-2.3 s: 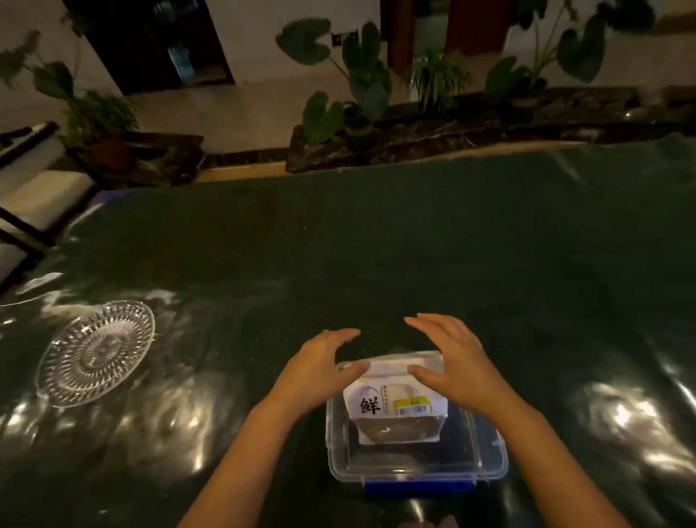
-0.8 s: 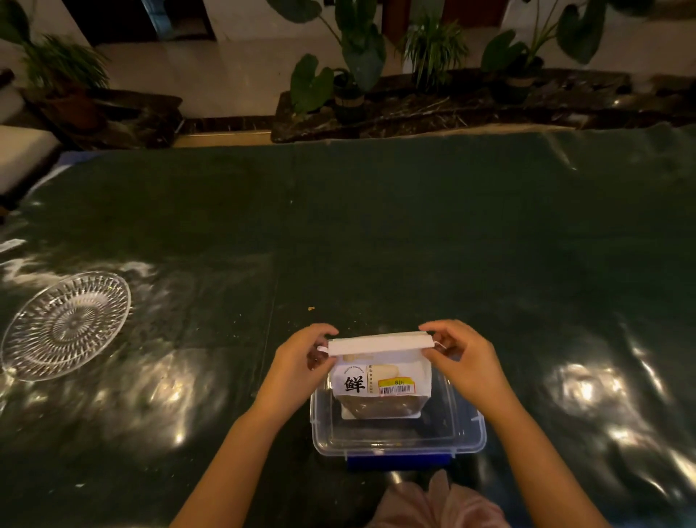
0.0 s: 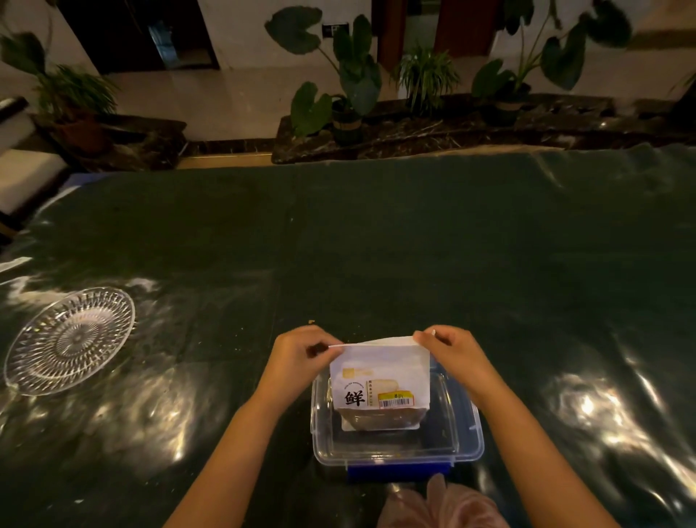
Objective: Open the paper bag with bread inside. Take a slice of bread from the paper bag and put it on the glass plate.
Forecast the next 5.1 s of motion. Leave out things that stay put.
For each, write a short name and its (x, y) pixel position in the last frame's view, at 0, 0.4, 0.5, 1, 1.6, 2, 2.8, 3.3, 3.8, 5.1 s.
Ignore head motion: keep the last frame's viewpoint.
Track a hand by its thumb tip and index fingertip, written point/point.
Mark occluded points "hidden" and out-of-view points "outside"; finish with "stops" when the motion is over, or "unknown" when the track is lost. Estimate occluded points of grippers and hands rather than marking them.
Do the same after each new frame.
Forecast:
white paper bread bag: (380, 384) (381, 381) (381, 381) (382, 379) (381, 382) (388, 366) (381, 374) (382, 377) (383, 382) (393, 384)
notched bread slices: hidden hidden hidden hidden hidden (377, 375) (377, 375) (377, 375) (377, 375) (390, 368)
left hand: (342, 348)/(346, 345) (350, 355)/(353, 327) (353, 353)/(358, 330) (359, 358)/(352, 320) (360, 358)/(361, 346) (355, 435)/(369, 414) (356, 338)/(338, 349) (328, 355)/(332, 368) (333, 363)/(335, 374) (347, 363)/(349, 374)
right hand: (414, 331)/(411, 339) (406, 334)/(404, 326) (405, 331)/(402, 319) (407, 327)/(405, 331) (401, 330)/(401, 333) (407, 290)/(410, 295) (428, 386)/(425, 390) (439, 393)/(443, 387) (356, 372)/(354, 352) (411, 350)/(402, 343)

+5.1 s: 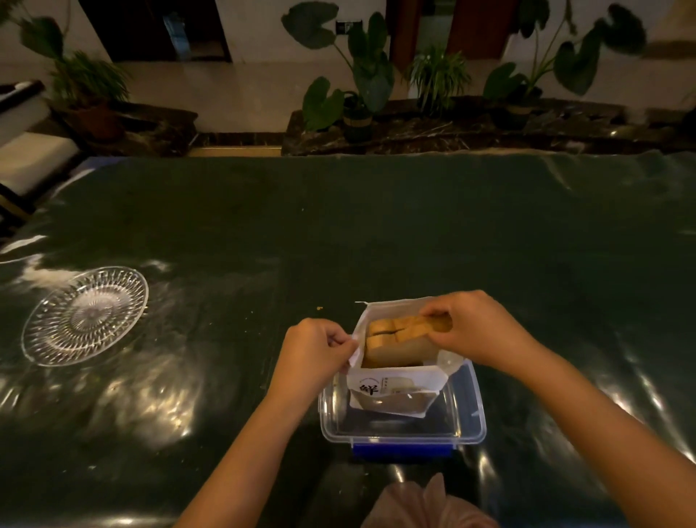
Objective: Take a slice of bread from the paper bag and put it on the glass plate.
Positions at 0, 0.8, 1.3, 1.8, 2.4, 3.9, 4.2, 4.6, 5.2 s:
notched bread slices: (402, 343) (403, 304) (213, 345) outside (25, 308) (94, 285) (91, 291) (97, 293) (97, 289)
left hand: (359, 340)/(361, 349) (367, 309)/(375, 280) (186, 363)/(178, 340) outside (7, 311)/(8, 298) (80, 286)/(87, 279) (74, 293)/(81, 286) (76, 293)/(89, 286) (78, 286)/(84, 280)
right hand: (421, 330)/(412, 324) (426, 261)/(414, 241) (235, 319)/(237, 267) outside (58, 305)/(75, 283) (113, 282)/(130, 273) (113, 287)/(120, 280) (116, 293)/(128, 286) (116, 289)/(129, 281)

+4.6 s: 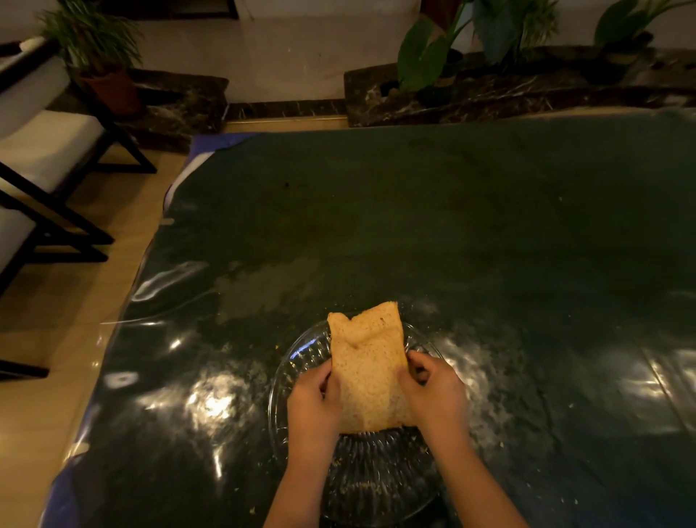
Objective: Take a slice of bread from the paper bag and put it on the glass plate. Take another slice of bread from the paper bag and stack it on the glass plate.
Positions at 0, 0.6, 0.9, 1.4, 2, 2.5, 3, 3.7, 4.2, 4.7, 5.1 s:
notched bread slices: (369, 370) (361, 360) (362, 365) (359, 355) stops
left hand: (334, 371)/(340, 354) (329, 358)/(327, 345) (329, 366)/(324, 351) (344, 368)/(328, 347) outside outside outside outside outside outside outside
right hand: (397, 366)/(401, 350) (391, 358)/(394, 339) (393, 361)/(395, 341) (418, 367)/(424, 345) outside unknown

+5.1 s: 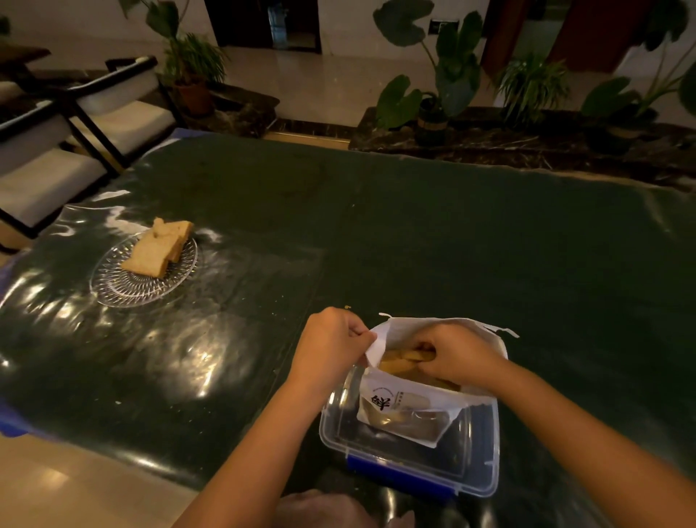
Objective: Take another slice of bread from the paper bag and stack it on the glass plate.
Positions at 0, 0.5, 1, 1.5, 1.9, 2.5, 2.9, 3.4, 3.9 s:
square bread slices: (413, 368) (526, 397) (433, 314) outside outside outside outside (19, 189) (12, 186)
left hand: (376, 332)/(378, 344) (428, 351)/(411, 271) (347, 264)/(354, 243) (74, 288)/(76, 271) outside (29, 240)/(30, 219) (87, 245)/(93, 227) (121, 258)/(128, 242) (111, 262)/(114, 254)
right hand: (408, 360)/(404, 354) (447, 323)/(435, 308) (421, 256)/(412, 206) (154, 289)/(155, 264) (40, 283)/(58, 266) (80, 246)/(84, 228) (118, 254)/(123, 239) (147, 264)/(164, 250) (142, 268)/(155, 258)

